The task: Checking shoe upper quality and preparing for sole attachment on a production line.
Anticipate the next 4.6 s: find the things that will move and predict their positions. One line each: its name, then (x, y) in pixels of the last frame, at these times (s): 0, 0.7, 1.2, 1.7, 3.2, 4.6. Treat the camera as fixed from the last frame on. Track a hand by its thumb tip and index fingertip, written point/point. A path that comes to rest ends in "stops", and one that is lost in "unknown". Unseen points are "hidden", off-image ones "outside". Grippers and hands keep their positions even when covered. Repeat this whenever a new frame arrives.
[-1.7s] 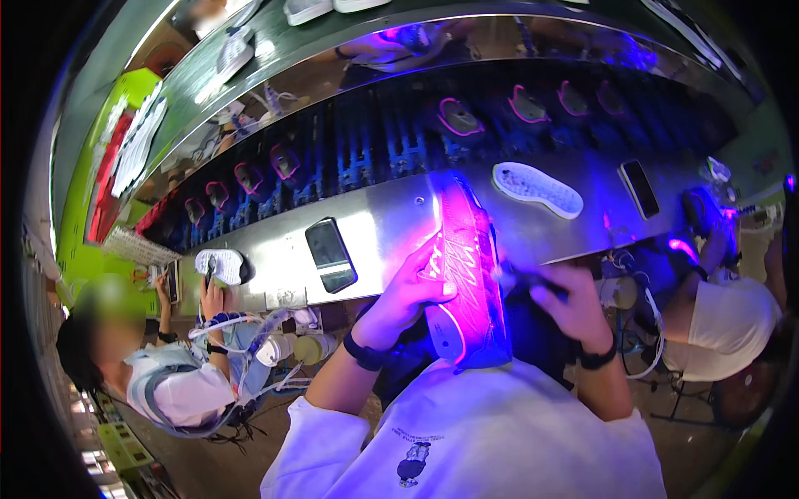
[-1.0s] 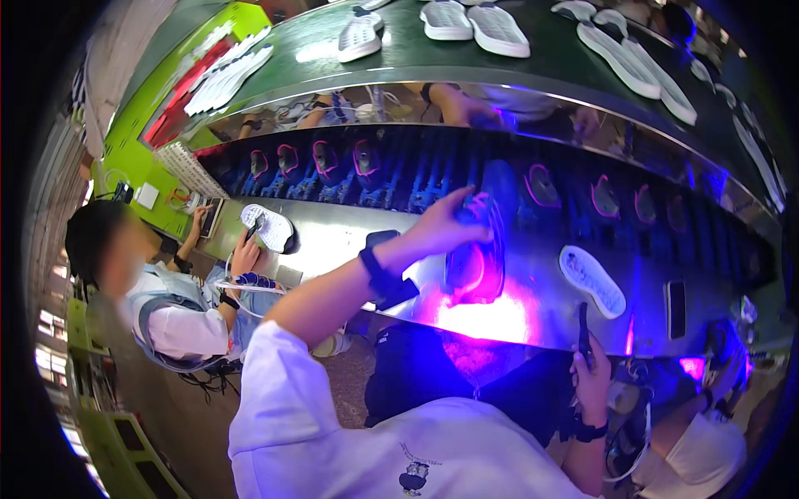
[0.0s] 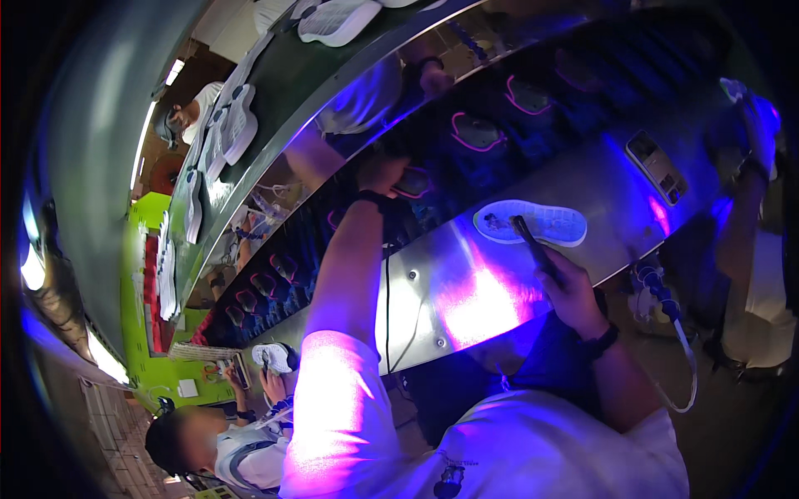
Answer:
dark-handled brush: (536, 248) (542, 241) (546, 233) (519, 301) (529, 346) (580, 350)
dark shoe upper with pink trim: (411, 182) (465, 151) (440, 237) (430, 361) (467, 363) (490, 337)
left hand: (411, 158)/(400, 168) (464, 121)/(436, 121) (396, 211)/(407, 199) (470, 392)/(416, 351) (484, 401)/(475, 374) (530, 352)/(483, 312)
right hand: (540, 277)/(540, 247) (542, 272)/(543, 241) (545, 262)/(549, 231) (529, 313)/(523, 293) (535, 359)/(531, 342) (577, 381)/(579, 359)

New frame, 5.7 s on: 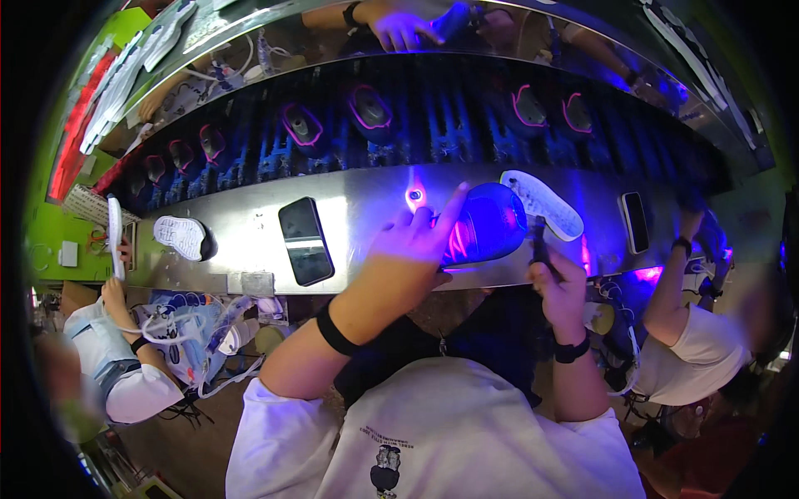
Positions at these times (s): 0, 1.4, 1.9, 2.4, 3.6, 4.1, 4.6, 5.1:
dark-handled brush: (539, 243) (462, 253) (411, 285) (397, 274) (431, 297) (454, 334) (474, 334) (460, 321)
dark shoe upper with pink trim: (472, 226) (448, 314) (325, 328) (325, 315) (365, 324) (363, 315) (367, 314) (379, 325)
left hand: (451, 270)/(454, 186) (517, 339)/(532, 332) (335, 392)/(326, 291) (332, 379)/(307, 281) (355, 350)/(353, 285) (353, 331)/(347, 279) (335, 308)/(353, 287) (331, 310)/(374, 303)
right hand: (532, 267)/(530, 250) (459, 286)/(460, 260) (421, 320)/(419, 284) (405, 311)/(408, 273) (437, 321)/(433, 298) (466, 351)/(462, 329) (486, 355)/(483, 329) (480, 336)/(474, 311)

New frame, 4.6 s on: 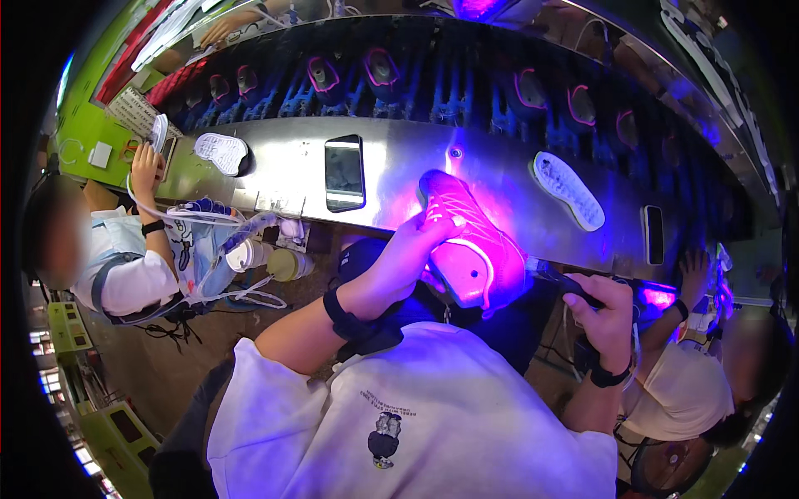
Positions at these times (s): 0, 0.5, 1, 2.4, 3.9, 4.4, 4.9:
dark-handled brush: (559, 281) (568, 251) (574, 243) (583, 253) (584, 248) (597, 262) (553, 249)
dark shoe upper with pink trim: (471, 243) (487, 254) (496, 251) (425, 82) (400, 76) stops
dark shoe upper with pink trim: (581, 106) (581, 106) (581, 106) (581, 106) (548, 109) (515, 136) (453, 240)
left hand: (454, 223)/(461, 219) (452, 222)/(484, 233) (457, 233)/(497, 258) (434, 65)/(417, 60) (554, 74)/(549, 63) (541, 99)/(541, 98) (481, 276)/(477, 211)
right hand: (565, 301)/(568, 277) (578, 268)/(583, 241) (583, 258)/(587, 233) (577, 280)/(581, 261) (573, 269)/(578, 257) (585, 288)/(588, 273) (550, 267)/(554, 250)

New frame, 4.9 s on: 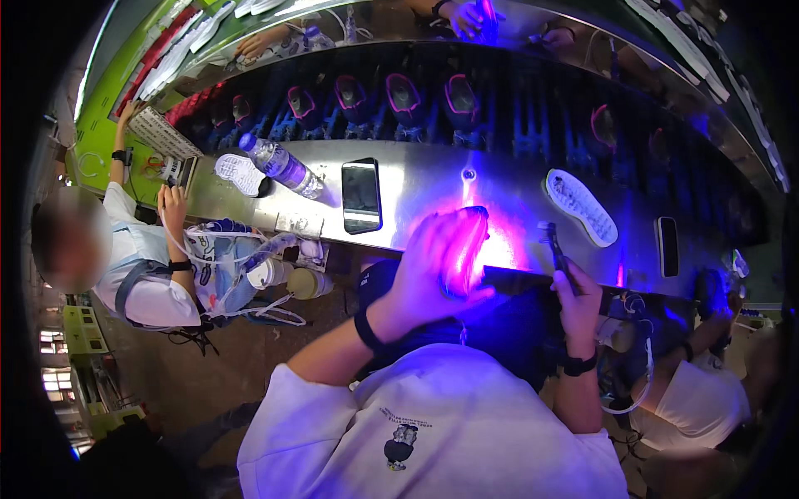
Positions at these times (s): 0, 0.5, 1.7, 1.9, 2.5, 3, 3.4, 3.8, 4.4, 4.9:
dark-handled brush: (558, 254) (519, 249) (528, 310) (532, 316) (553, 327) (580, 318) (596, 272) (597, 237) (592, 238) (586, 252)
dark shoe upper with pink trim: (459, 253) (459, 282) (468, 285) (470, 284) (497, 277) (524, 258) (526, 221) (523, 190) (533, 252) (533, 261)
left hand: (486, 286)/(476, 222) (457, 327)/(468, 294) (466, 325)/(483, 290) (473, 324)/(489, 285) (512, 313)/(514, 254) (546, 284)/(532, 221) (551, 257)/(538, 191) (512, 243)/(530, 164) (516, 311)/(525, 218) (523, 322)/(532, 233)
right hand: (556, 273)/(559, 256) (524, 265)/(525, 251) (529, 321)/(526, 304) (533, 330)/(531, 313) (546, 345)/(547, 325) (571, 337)/(581, 317) (599, 293)/(606, 270) (585, 254)/(593, 235) (594, 261)/(597, 235) (589, 275)/(589, 253)

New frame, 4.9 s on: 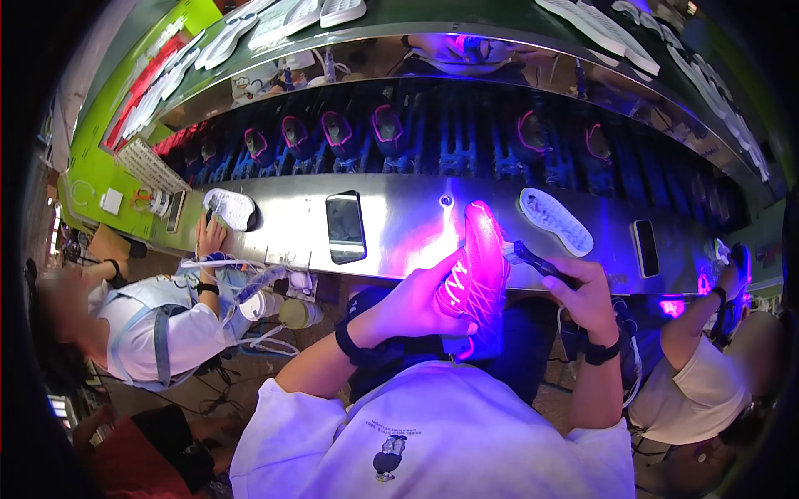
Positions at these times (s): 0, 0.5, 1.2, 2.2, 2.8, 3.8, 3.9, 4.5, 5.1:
dark-handled brush: (539, 263) (530, 282) (555, 320) (557, 265) (552, 298) (559, 265) (557, 271) (572, 279) (575, 271)
dark shoe upper with pink trim: (476, 281) (477, 290) (481, 277) (492, 276) (495, 283) (529, 264) (527, 264) (432, 134) (420, 130)
left hand: (477, 333)/(482, 252) (474, 316)/(473, 273) (475, 291)/(467, 265) (449, 265)/(493, 287) (471, 278)/(499, 290) (513, 294)/(508, 241) (511, 292)/(506, 243) (430, 121)/(418, 123) (503, 127)/(494, 107)
right hand: (543, 284)/(543, 264) (531, 295)/(530, 277) (554, 335)/(553, 320) (565, 281)/(565, 258) (544, 307)/(546, 287) (560, 281)/(563, 264) (558, 284)/(560, 269) (571, 299)/(573, 280) (570, 288)/(576, 273)

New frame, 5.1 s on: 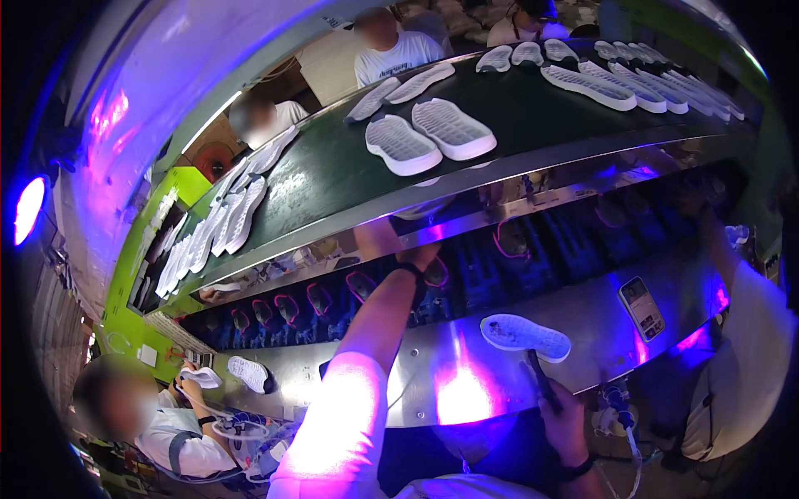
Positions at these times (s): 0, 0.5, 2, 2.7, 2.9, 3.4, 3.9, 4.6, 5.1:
dark-handled brush: (543, 380) (548, 375) (482, 402) (490, 423) (497, 451) (509, 443) (532, 448) (546, 409) (520, 386)
dark shoe upper with pink trim: (512, 241) (512, 241) (419, 440) (431, 438) (431, 439) (435, 437) (451, 429) (459, 391) (443, 377)
left hand: (441, 246)/(427, 228) (422, 258)/(408, 251) (445, 471)/(419, 442) (435, 471)/(435, 449) (436, 469)/(437, 447) (456, 464)/(449, 430) (482, 448)/(460, 410) (490, 403)/(459, 360) (441, 409)/(424, 354)
right hand: (540, 402)/(546, 382) (546, 395)/(550, 377) (489, 414)/(489, 401) (493, 435)/(496, 422) (497, 462)/(499, 450) (512, 456)/(510, 442) (528, 464)/(528, 451) (546, 426)/(547, 405) (516, 400)/(519, 384)

